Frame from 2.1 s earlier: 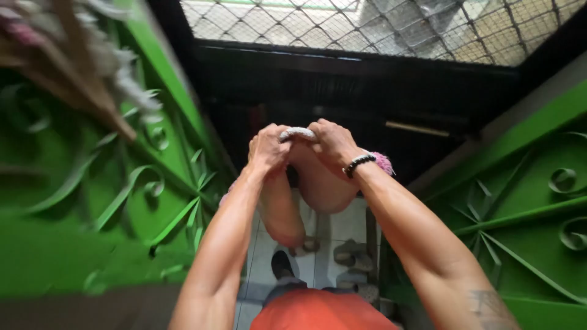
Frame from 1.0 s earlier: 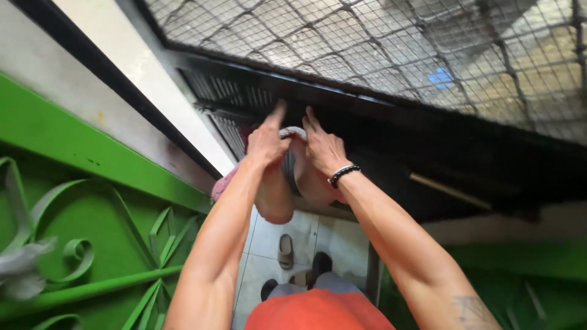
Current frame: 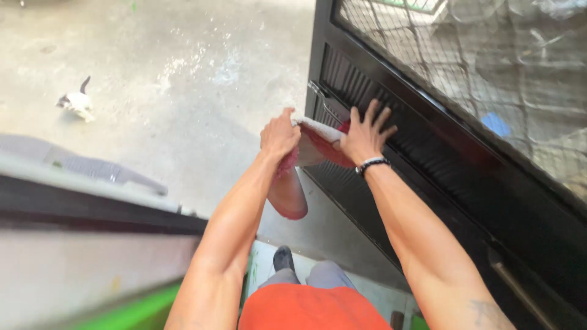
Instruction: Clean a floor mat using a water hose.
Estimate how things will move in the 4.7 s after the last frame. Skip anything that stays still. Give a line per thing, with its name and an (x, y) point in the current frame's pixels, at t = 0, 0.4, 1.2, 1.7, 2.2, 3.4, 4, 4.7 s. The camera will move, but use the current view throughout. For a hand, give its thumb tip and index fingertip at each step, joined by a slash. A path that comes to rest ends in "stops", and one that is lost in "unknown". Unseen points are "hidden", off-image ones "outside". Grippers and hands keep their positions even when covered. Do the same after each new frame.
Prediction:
pink Hello Kitty floor mat: (303, 156) (296, 137) (215, 79) (81, 31) outside outside outside outside
black screen door: (436, 133) (423, 94) (374, 90) hidden hidden hidden hidden hidden
left hand: (295, 127)/(292, 108) (282, 102)/(280, 92) (186, 43)/(185, 39) (66, 35)/(38, 23) outside outside outside outside
right hand: (338, 139)/(356, 107) (347, 106)/(342, 88) (232, 59)/(226, 36) outside outside outside outside outside

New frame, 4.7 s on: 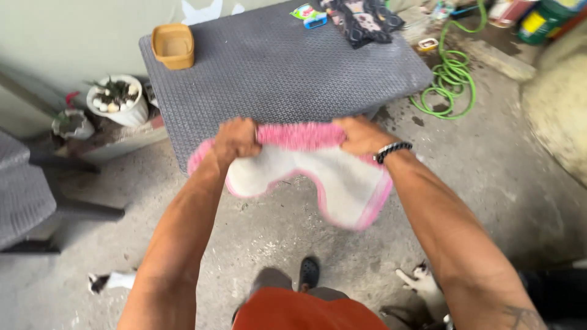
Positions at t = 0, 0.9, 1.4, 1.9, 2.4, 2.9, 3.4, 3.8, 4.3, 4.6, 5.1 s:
pink Hello Kitty floor mat: (298, 160) (298, 87) (309, 98) (305, 105) (285, 107) (290, 112) (278, 107) stops
left hand: (250, 148)/(252, 139) (282, 119)/(284, 112) (305, 104)/(289, 109) (254, 113)/(246, 108) (216, 97)/(210, 97) (238, 108)/(234, 119) (221, 104)/(211, 88) (268, 128)/(257, 111) (265, 122)/(253, 102) (273, 105)/(260, 92) (271, 94)/(265, 88)
right hand: (345, 141)/(334, 128) (346, 96)/(329, 87) (331, 86)/(317, 75) (304, 102)/(291, 88) (295, 111)/(279, 101) (273, 103)/(270, 89) (281, 101)/(272, 89) (299, 119)/(288, 102) (299, 109)/(291, 92) (304, 93)/(299, 76) (328, 83)/(312, 72)

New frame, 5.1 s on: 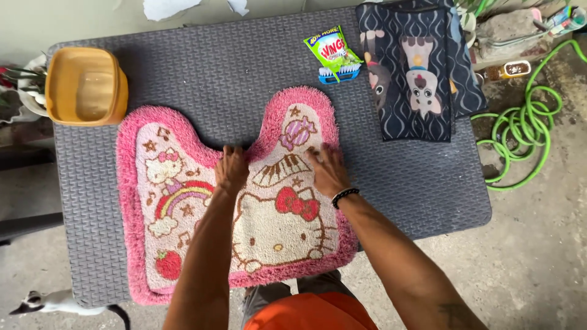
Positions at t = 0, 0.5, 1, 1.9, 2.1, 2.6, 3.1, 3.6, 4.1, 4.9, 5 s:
pink Hello Kitty floor mat: (240, 202) (246, 189) (253, 186) (259, 181) (255, 179) (253, 185) (253, 181) (256, 184) (265, 179) stops
left hand: (243, 165)/(238, 153) (268, 172)/(248, 141) (241, 202)/(206, 176) (216, 228)/(198, 200) (225, 224)/(216, 198) (233, 222)/(225, 196) (234, 223)/(219, 186) (213, 218)/(180, 188) (173, 212)/(163, 197) (177, 219)/(174, 197) (180, 222)/(174, 191)
right hand: (325, 176)/(308, 151) (309, 177)/(306, 155) (309, 177)/(301, 150) (286, 216)/(282, 188) (296, 219)/(289, 190) (297, 212)/(296, 182) (298, 206)/(292, 180) (282, 216)/(293, 182) (289, 209)/(300, 176) (295, 207)/(304, 176) (297, 207)/(306, 176)

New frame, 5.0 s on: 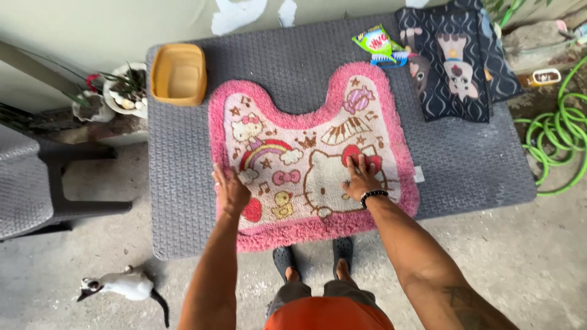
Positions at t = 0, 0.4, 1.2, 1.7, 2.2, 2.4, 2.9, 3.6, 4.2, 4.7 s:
pink Hello Kitty floor mat: (310, 165) (308, 163) (289, 146) (289, 146) hidden hidden hidden hidden hidden hidden
left hand: (236, 194)/(232, 166) (267, 189)/(262, 167) (438, 185)/(438, 173) outside outside outside outside outside outside outside
right hand: (341, 184)/(349, 156) (329, 194)/(330, 166) (461, 190)/(465, 178) outside outside outside outside outside outside outside

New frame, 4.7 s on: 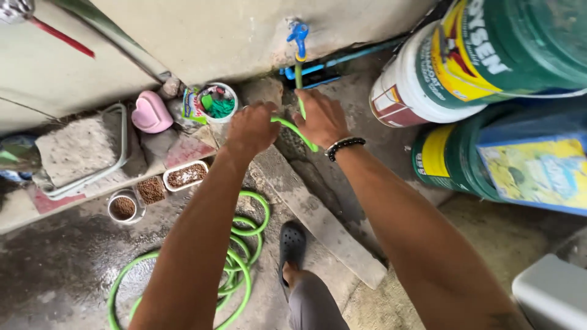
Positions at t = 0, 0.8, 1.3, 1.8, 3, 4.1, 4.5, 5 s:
left hand: (274, 125)/(274, 111) (275, 115)/(276, 99) (278, 98)/(276, 87) (273, 82)/(272, 64) (246, 174)/(243, 157) outside (180, 329)/(177, 309) (213, 271)/(208, 254)
right hand: (297, 116)/(299, 90) (295, 99)/(296, 77) (294, 67)/(294, 36) (305, 61)/(292, 29) (271, 154)/(266, 134) outside (221, 314)/(215, 298) (242, 261)/(238, 244)

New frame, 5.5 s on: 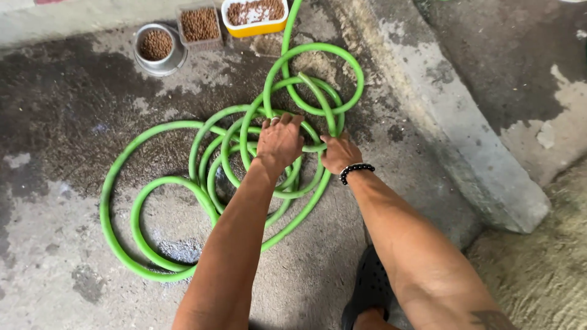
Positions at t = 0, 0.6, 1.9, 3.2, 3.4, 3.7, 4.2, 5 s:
green garden hose: (266, 160) (270, 148) outside hidden hidden hidden hidden outside
right hand: (326, 155)/(324, 137) (315, 135)/(310, 117) unknown

